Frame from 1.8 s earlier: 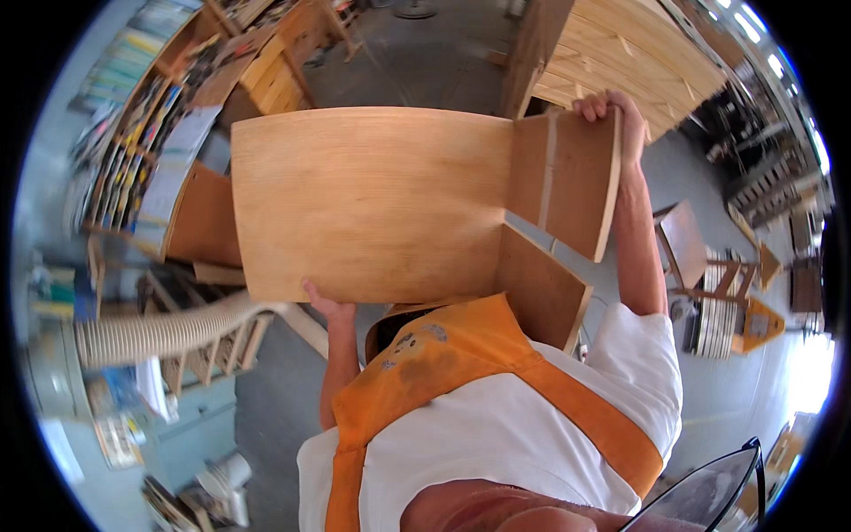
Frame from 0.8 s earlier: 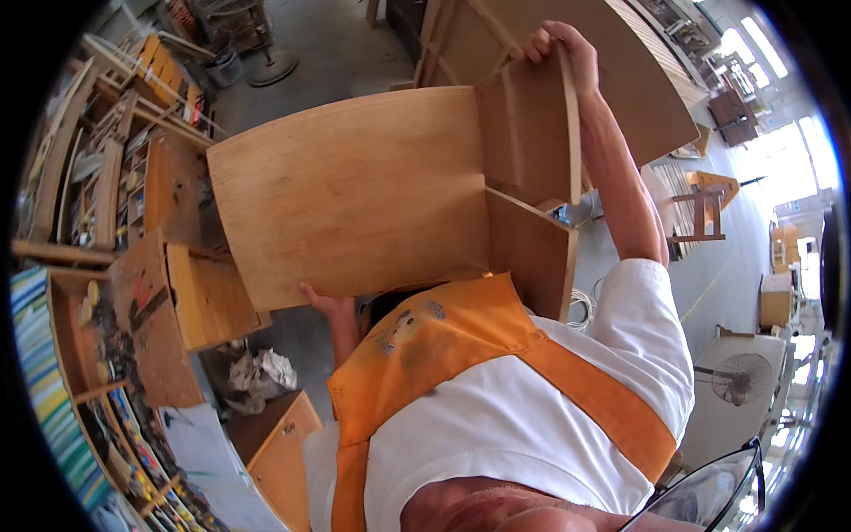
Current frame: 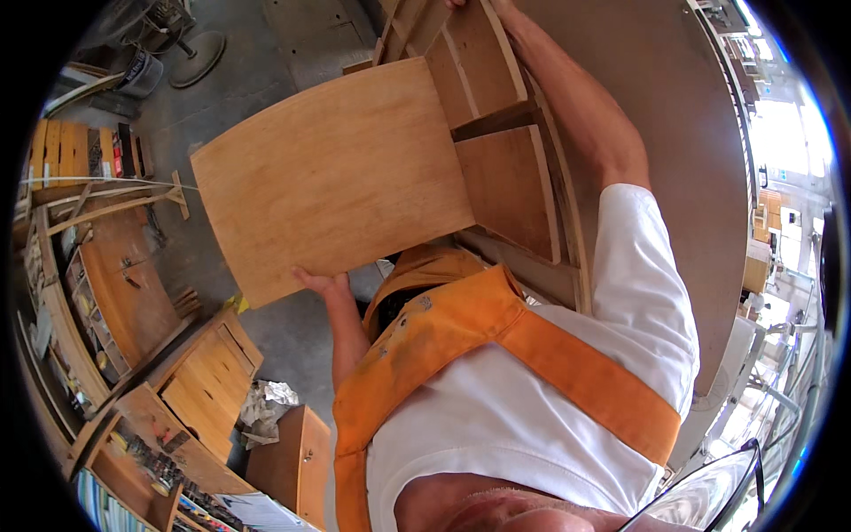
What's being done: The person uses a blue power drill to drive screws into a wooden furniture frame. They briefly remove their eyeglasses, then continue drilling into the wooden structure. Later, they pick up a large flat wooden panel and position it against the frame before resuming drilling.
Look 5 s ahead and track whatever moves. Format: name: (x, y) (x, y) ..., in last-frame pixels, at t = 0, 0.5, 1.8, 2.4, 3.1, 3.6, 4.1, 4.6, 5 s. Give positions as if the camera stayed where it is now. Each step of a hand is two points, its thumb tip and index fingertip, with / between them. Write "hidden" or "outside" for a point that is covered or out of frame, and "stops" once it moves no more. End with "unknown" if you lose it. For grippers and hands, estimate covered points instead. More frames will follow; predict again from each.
plywood panel stand with two upright boards: (339, 178) (357, 159) (338, 186) (334, 162) (329, 162) (323, 152) (341, 153) (331, 149) (332, 149)
left hand: (293, 268)/(302, 243) (311, 260)/(322, 238) (238, 229)/(252, 228) (219, 229)/(236, 222) (225, 224)/(244, 227) (232, 232)/(251, 244) (244, 226)/(261, 239) (247, 221)/(266, 226) (221, 173)/(238, 175)
right hand: outside outside/(461, 1) (530, 170)/(544, 162) (512, 120)/(528, 118) (417, 225)/(441, 223) (484, 169)/(491, 175) (428, 218)/(452, 206) (386, 268)/(402, 256) (413, 276)/(426, 272)

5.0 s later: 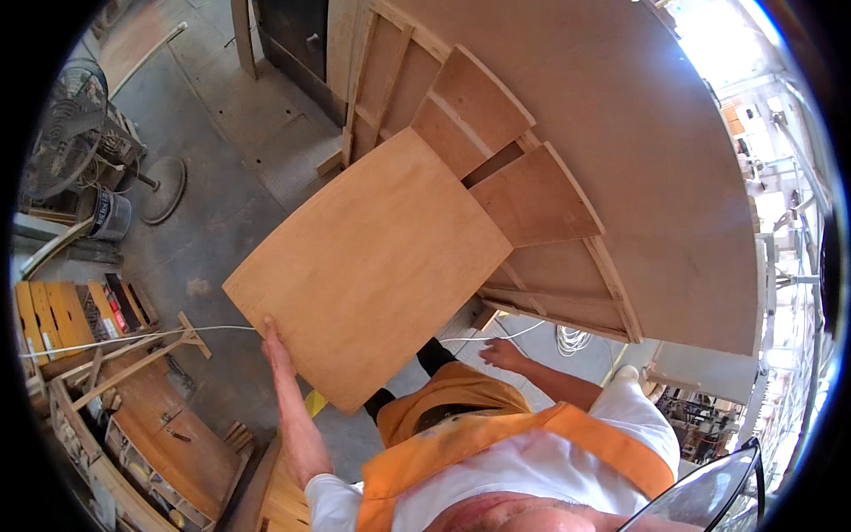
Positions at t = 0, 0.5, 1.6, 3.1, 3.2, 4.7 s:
plywood panel stand with two upright boards: (370, 263) (373, 263) (373, 267) (541, 334) stops
left hand: (262, 319)/(276, 313) (264, 309)/(280, 303) (313, 357)/(316, 351) (660, 343)/(665, 328) (660, 340)/(664, 327) (651, 324)/(656, 315)
right hand: (481, 357)/(487, 347) (471, 340)/(472, 333) (493, 488)/(498, 487) (573, 436)/(569, 438) (581, 432)/(577, 433) (635, 391)/(639, 394)

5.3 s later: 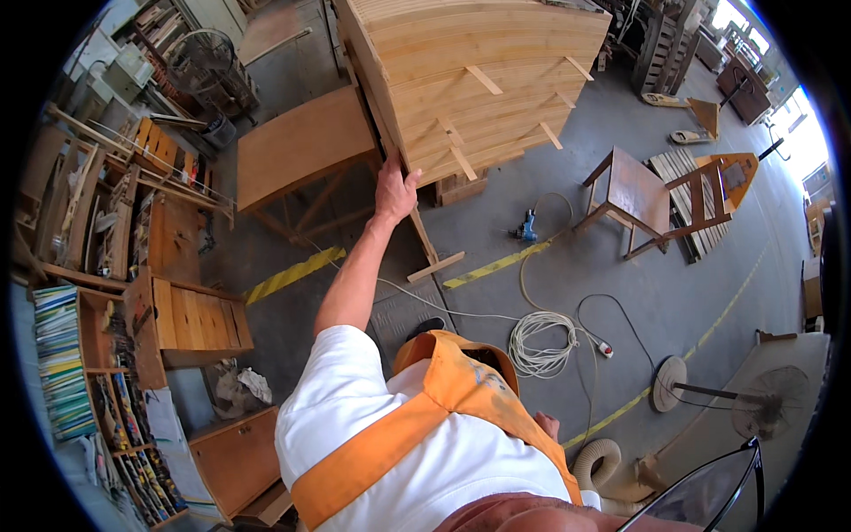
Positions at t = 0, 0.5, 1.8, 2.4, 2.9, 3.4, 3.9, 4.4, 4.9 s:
blue power drill: (527, 227) (527, 227) (527, 227) (527, 227) (527, 227) (527, 227) (530, 236) (559, 153) (612, 86)
left hand: (418, 172)/(401, 147) (419, 218)/(408, 207) (518, 361)/(508, 362) (552, 283)/(546, 283) (560, 240)/(555, 243) (585, 275)/(575, 289) (572, 272)/(565, 285) (609, 237)/(601, 252) (607, 174)/(604, 180)
right hand: (538, 413)/(540, 420) (533, 419)/(533, 424) (524, 408)/(522, 409) (560, 346)/(555, 352) (611, 231)/(608, 235) (538, 226)/(535, 224) (534, 231)/(532, 229) (570, 163)/(566, 157) (598, 85)/(597, 81)

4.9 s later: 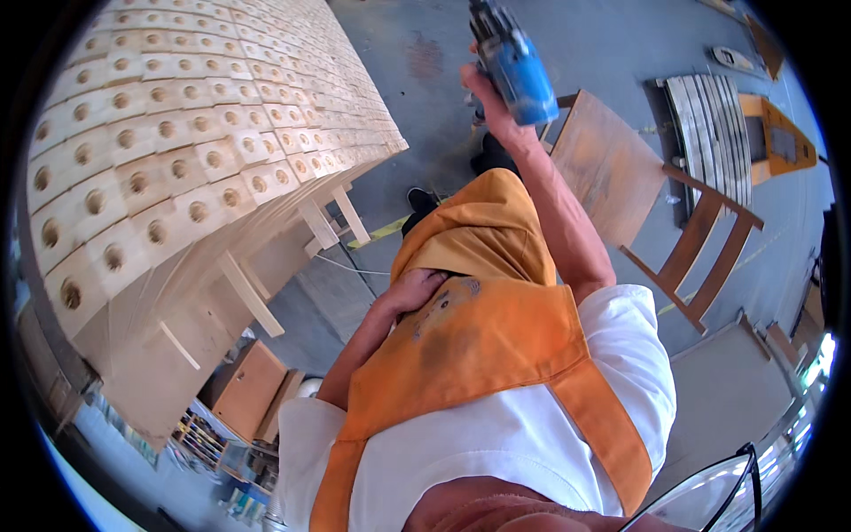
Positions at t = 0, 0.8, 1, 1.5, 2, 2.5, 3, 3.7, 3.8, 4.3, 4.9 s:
blue power drill: (516, 73) (500, 69) (524, 100) (509, 119) (488, 126) (501, 107) (474, 99) stops
handful of brass screws: hidden (549, 168) (525, 174) (428, 188) (429, 207) (417, 156) (395, 156) (362, 180) stops
left hand: (447, 275)/(454, 265) (538, 155)/(551, 154) (512, 171)/(519, 163) (406, 183)/(408, 172) (408, 206)/(414, 194) (396, 145)/(403, 138) (375, 147)/(374, 136) (366, 162)/(369, 159) (364, 160)/(369, 159) (363, 160)/(364, 159) (360, 160)/(360, 160)
right hand: (466, 76)/(472, 55) (495, 91)/(485, 86) (523, 124)/(509, 113) (516, 145)/(496, 138) (497, 151)/(477, 149) (501, 133)/(484, 129) (476, 126)/(465, 126) (473, 116)/(459, 114) (474, 117)/(461, 115) (475, 124)/(467, 123) (474, 125)/(469, 127)

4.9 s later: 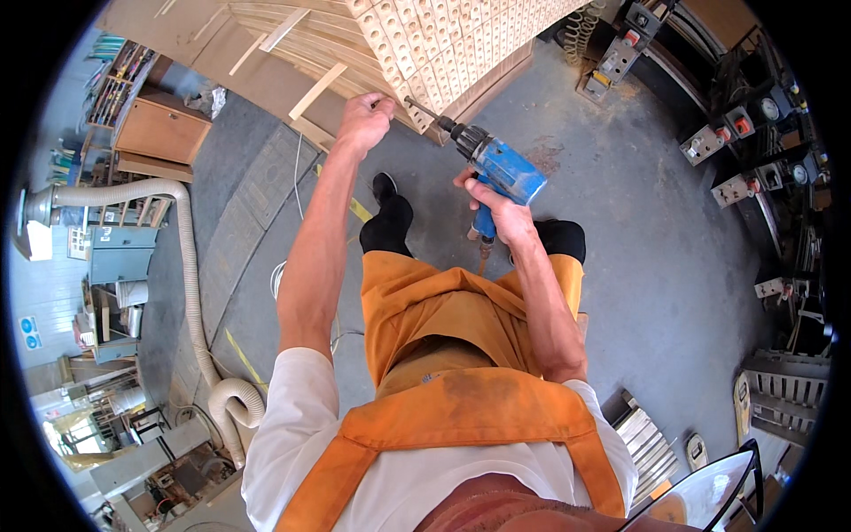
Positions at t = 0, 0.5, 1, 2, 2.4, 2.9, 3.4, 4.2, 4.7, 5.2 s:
blue power drill: (503, 166) (504, 168) (519, 203) (513, 210) (503, 213) (504, 169) (501, 163) (501, 160) (500, 160) (517, 190)
handful of brass screws: (375, 105) (376, 107) (392, 153) (396, 151) (406, 137) (381, 121) (374, 100) (372, 102) (402, 126) (396, 129)
left hand: (391, 101)/(392, 104) (393, 104)/(395, 109) (389, 129)/(408, 132) (407, 124)/(415, 137) (415, 108)/(428, 118) (393, 103)/(402, 109) (387, 94)/(391, 106) (389, 95)/(394, 106) (403, 94)/(412, 104) (390, 95)/(410, 108)
right hand: (470, 182)/(466, 180) (473, 182)/(468, 169) (490, 214)/(489, 196) (484, 226)/(480, 208) (473, 221)/(472, 204) (471, 179)/(468, 169) (467, 180)/(463, 175) (469, 175)/(467, 164) (468, 174)/(465, 160) (485, 206)/(482, 186)

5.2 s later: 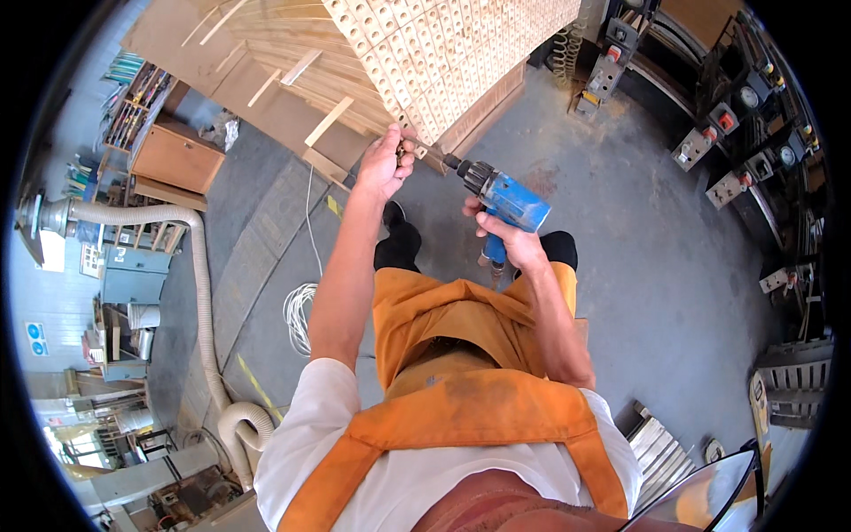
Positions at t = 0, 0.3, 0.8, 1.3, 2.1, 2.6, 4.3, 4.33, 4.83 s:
blue power drill: (508, 199) (511, 202) (507, 200) (495, 185) (494, 172) (491, 173) (519, 196) stops
left hand: (394, 123)/(412, 134) (389, 136)/(411, 149) (386, 134)/(406, 147) (399, 117)/(417, 119) (393, 131)/(393, 133) (391, 133)/(394, 134) (401, 123)/(419, 147) (401, 123)/(419, 147) (405, 106)/(422, 126)
right hand: (480, 215)/(477, 198) (484, 224)/(478, 207) (478, 221)/(473, 203) (465, 201)/(462, 188) (463, 190)/(461, 181) (461, 193)/(458, 184) (488, 217)/(485, 201) (486, 220)/(482, 203) (479, 211)/(476, 197)

